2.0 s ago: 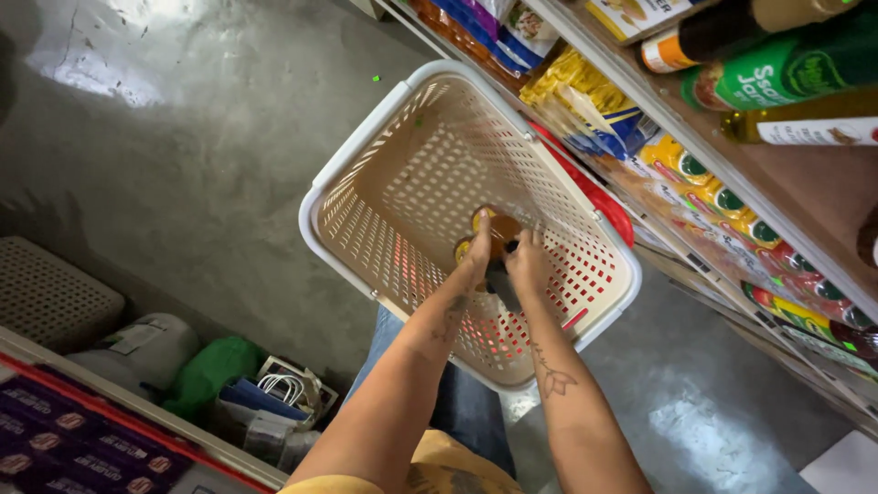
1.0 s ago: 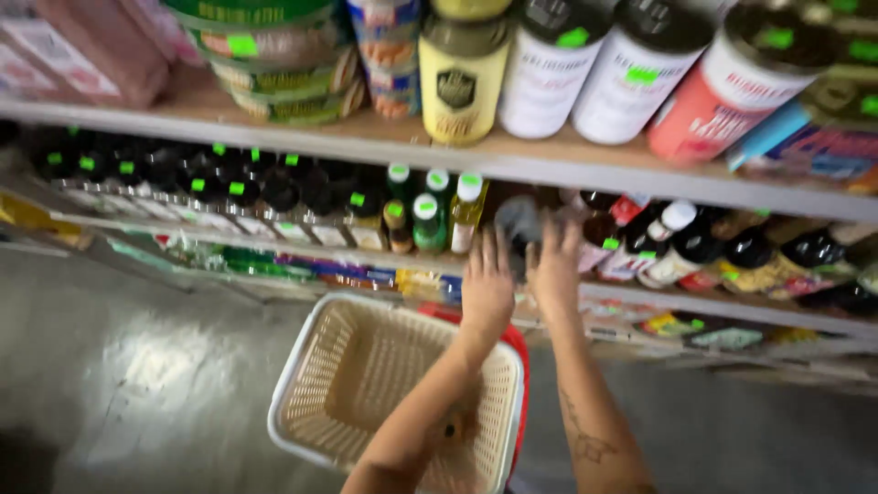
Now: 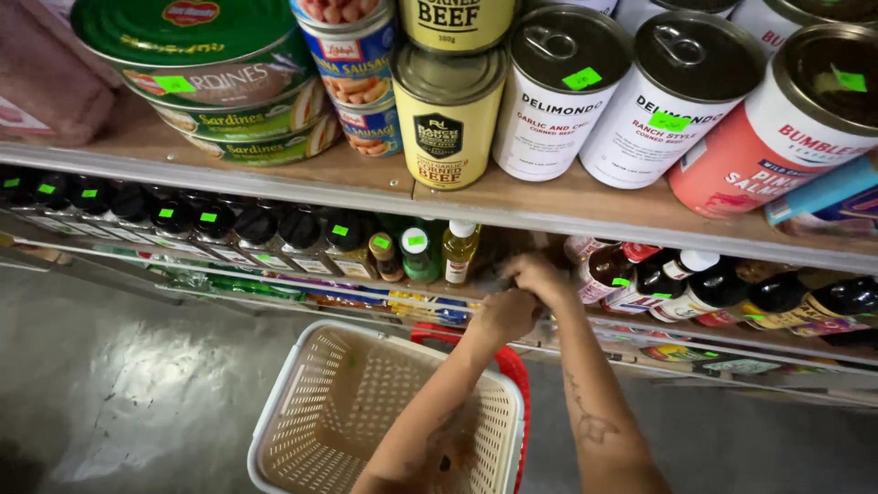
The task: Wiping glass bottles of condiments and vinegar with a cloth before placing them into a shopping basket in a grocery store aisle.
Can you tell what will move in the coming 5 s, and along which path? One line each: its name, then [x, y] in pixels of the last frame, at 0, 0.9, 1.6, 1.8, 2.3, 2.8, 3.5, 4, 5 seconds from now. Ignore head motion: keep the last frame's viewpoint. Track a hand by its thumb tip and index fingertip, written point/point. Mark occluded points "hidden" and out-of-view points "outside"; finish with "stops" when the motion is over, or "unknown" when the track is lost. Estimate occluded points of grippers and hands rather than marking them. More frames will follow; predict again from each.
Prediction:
gray cloth: [502, 285] [502, 243] [524, 289] [484, 304] [446, 429] [445, 455] [489, 437] [550, 396] [482, 423]
apple cider vinegar bottle: hidden hidden hidden hidden hidden [441, 427] [466, 433] [455, 370] [465, 356]
left hand: [528, 315]/[519, 316] [507, 289]/[497, 251] [503, 301]/[503, 281] [501, 356]/[491, 325] [439, 428]/[437, 428] [425, 427]/[421, 426] outside/[449, 414] [418, 418]/[430, 377] [423, 363]/[451, 359]
right hand: [516, 278]/[505, 280] [517, 236]/[510, 235] [537, 300]/[520, 281] [499, 359]/[500, 339] [435, 451]/[446, 427] [443, 444]/[446, 427] [482, 435]/[498, 404] [569, 407]/[581, 368] [461, 421]/[501, 380]

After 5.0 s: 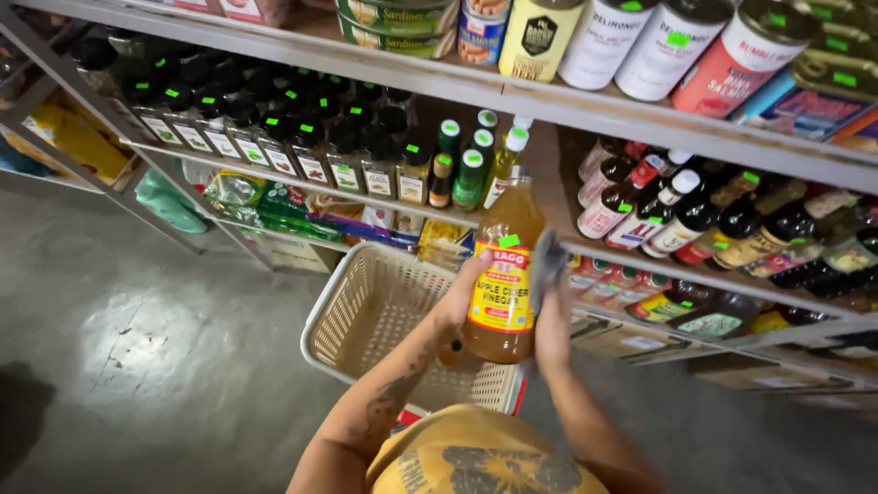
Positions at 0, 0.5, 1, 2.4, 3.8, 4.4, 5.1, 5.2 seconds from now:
gray cloth: [546, 268] [561, 241] [559, 250] [550, 202] [535, 291] [538, 235] [521, 315] [522, 319]
apple cider vinegar bottle: [506, 272] [516, 281] [516, 271] [529, 286] [506, 236] [518, 304] [505, 232] [511, 231]
left hand: [488, 249]/[502, 259] [508, 271]/[517, 270] [495, 247]/[513, 256] [521, 272]/[529, 259] [503, 246]/[477, 190] [492, 245]/[523, 280] [498, 223]/[473, 189] [510, 239]/[477, 191]
right hand: [537, 252]/[557, 246] [568, 227]/[566, 219] [559, 271]/[566, 253] [591, 190]/[537, 156] [543, 277]/[538, 271] [566, 193]/[562, 207] [550, 280]/[527, 266] [560, 270]/[534, 256]

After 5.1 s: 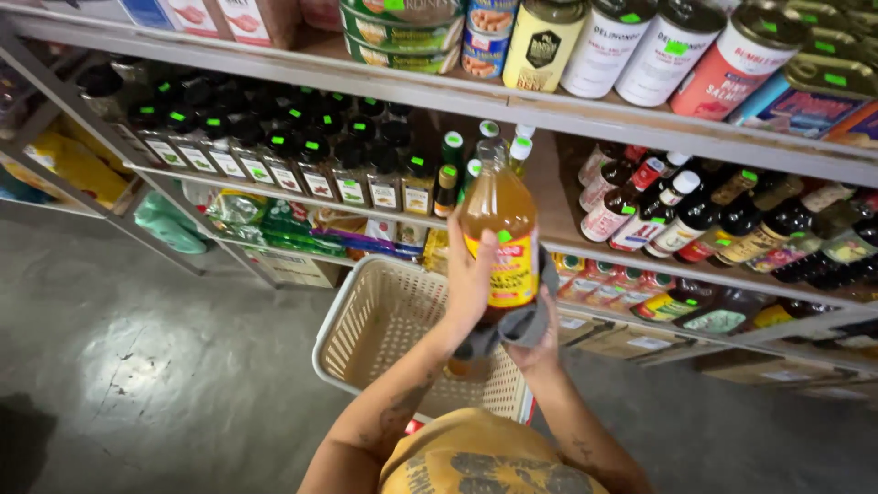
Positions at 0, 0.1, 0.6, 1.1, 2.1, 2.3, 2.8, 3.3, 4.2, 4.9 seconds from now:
gray cloth: [519, 321] [520, 325] [530, 279] [510, 314] [541, 325] [546, 332] [564, 330] [574, 340] [571, 342] [501, 351]
apple cider vinegar bottle: [499, 240] [505, 239] [487, 224] [487, 234] [513, 263] [518, 267] [529, 263] [532, 261] [532, 268] [504, 260]
left hand: [492, 232]/[466, 200] [504, 247]/[471, 201] [465, 227]/[482, 212] [463, 236]/[471, 214] [504, 260]/[508, 233] [507, 267]/[507, 231] [526, 274]/[509, 227] [525, 267]/[515, 224] [523, 272]/[519, 231] [491, 252]/[497, 232]
right hand: [546, 285]/[523, 272] [555, 275]/[529, 262] [495, 314]/[518, 274] [525, 268]/[548, 254] [534, 268]/[550, 251] [540, 273]/[549, 259] [556, 277]/[571, 271] [579, 284]/[591, 288] [565, 271]/[579, 254] [543, 308]/[542, 263]

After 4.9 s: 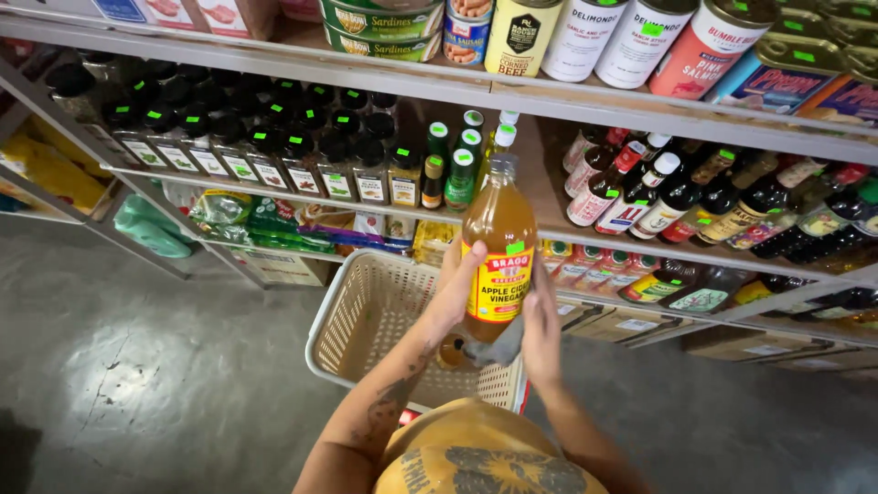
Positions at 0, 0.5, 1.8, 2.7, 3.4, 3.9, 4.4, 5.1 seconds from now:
gray cloth: [499, 343] [527, 364] [529, 231] [525, 239] [524, 236] [525, 239] [485, 350] [514, 334]
apple cider vinegar bottle: [498, 252] [537, 266] [539, 151] [527, 150] [518, 151] [556, 128] stops
apple cider vinegar bottle: [451, 353] [451, 353] [451, 353] [451, 353] [451, 353] [451, 353] [451, 353] [476, 323]
left hand: [484, 245]/[490, 224] [526, 308]/[531, 240] [535, 209]/[505, 182] [537, 193]/[512, 181] [534, 186]/[507, 177] [537, 190]/[515, 182] [474, 313]/[465, 318] [451, 365]/[455, 297]
right hand: [538, 298]/[535, 253] [496, 344]/[525, 292] [511, 188]/[547, 167] [521, 202]/[531, 196] [515, 190]/[525, 187] [517, 194]/[528, 184] [478, 328]/[478, 319] [486, 322]/[491, 309]

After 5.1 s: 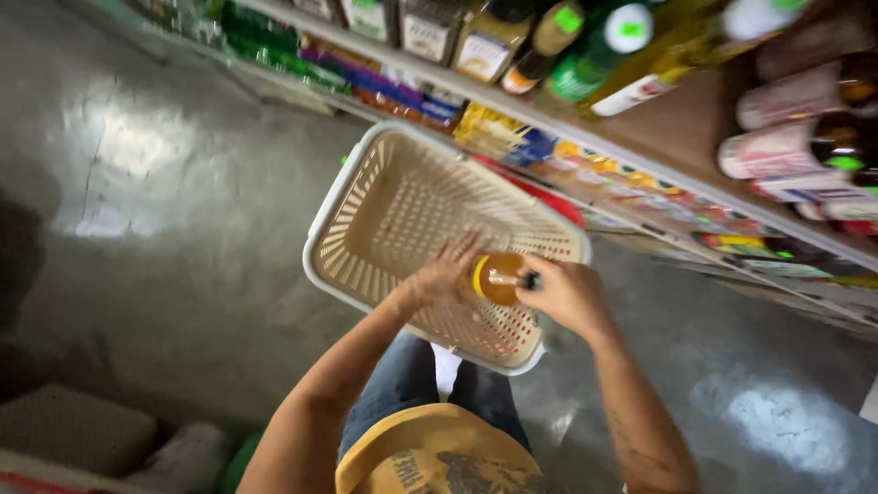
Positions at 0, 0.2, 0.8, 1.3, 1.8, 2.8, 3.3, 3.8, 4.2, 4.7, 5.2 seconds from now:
gray cloth: [549, 322] [654, 337] [765, 412] [682, 419] [805, 275] [691, 315] [674, 283] [763, 287] [714, 348] [681, 299] [740, 332]
apple cider vinegar bottle: [502, 279] [558, 296] [791, 352] [758, 327] [712, 364] [669, 415] [748, 328] [682, 334] [693, 243] [671, 244] [704, 326]
left hand: [459, 313]/[485, 237] [554, 339]/[550, 254] [727, 297]/[765, 345] [784, 329]/[714, 259] [726, 327]/[705, 294] [692, 348]/[729, 252] [713, 313]/[707, 206] [683, 299]/[683, 231] [672, 267]/[648, 222] [616, 240]/[637, 175] [651, 271]/[687, 270]
right hand: [518, 296]/[528, 279] [639, 298]/[655, 263] [708, 389]/[819, 320] [657, 443]/[700, 405] [774, 279]/[850, 251] [608, 314]/[671, 285] [683, 276]/[652, 256] [766, 274]/outside [611, 346]/[688, 336] [672, 287]/[669, 253] [661, 324]/[845, 292]

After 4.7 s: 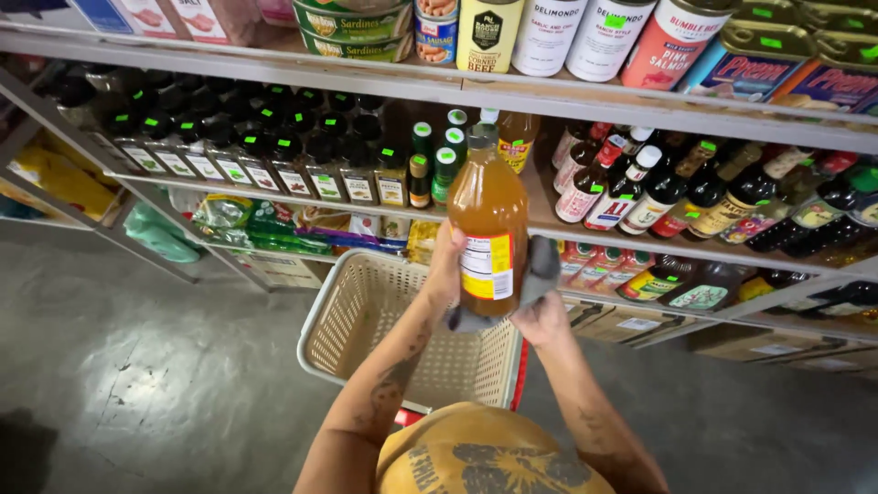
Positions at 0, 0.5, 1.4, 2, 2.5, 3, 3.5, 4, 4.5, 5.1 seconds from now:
gray cloth: [532, 279] [514, 249] [521, 289] [520, 287] [541, 275] [534, 291] [545, 251] [480, 327] [512, 346] [525, 250]
apple cider vinegar bottle: [487, 231] [502, 256] [489, 213] [476, 230] [489, 233] [493, 222] [490, 256] [455, 233] [522, 271] [534, 194]
left hand: [457, 235]/[468, 209] [468, 238]/[493, 237] [501, 228]/[458, 194] [449, 221]/[463, 217] [467, 232]/[481, 205] [483, 217]/[476, 194] [479, 243]/[484, 228] [446, 249]/[427, 209] [520, 314]/[508, 239] [522, 213]/[494, 195]
right hand: [521, 270]/[514, 253] [491, 270]/[520, 202] [508, 302]/[542, 256] [526, 289]/[531, 258] [559, 270]/[553, 246] [563, 288]/[545, 272] [537, 238]/[539, 222] [507, 310]/[497, 300] [492, 323]/[513, 299] [503, 226]/[549, 201]

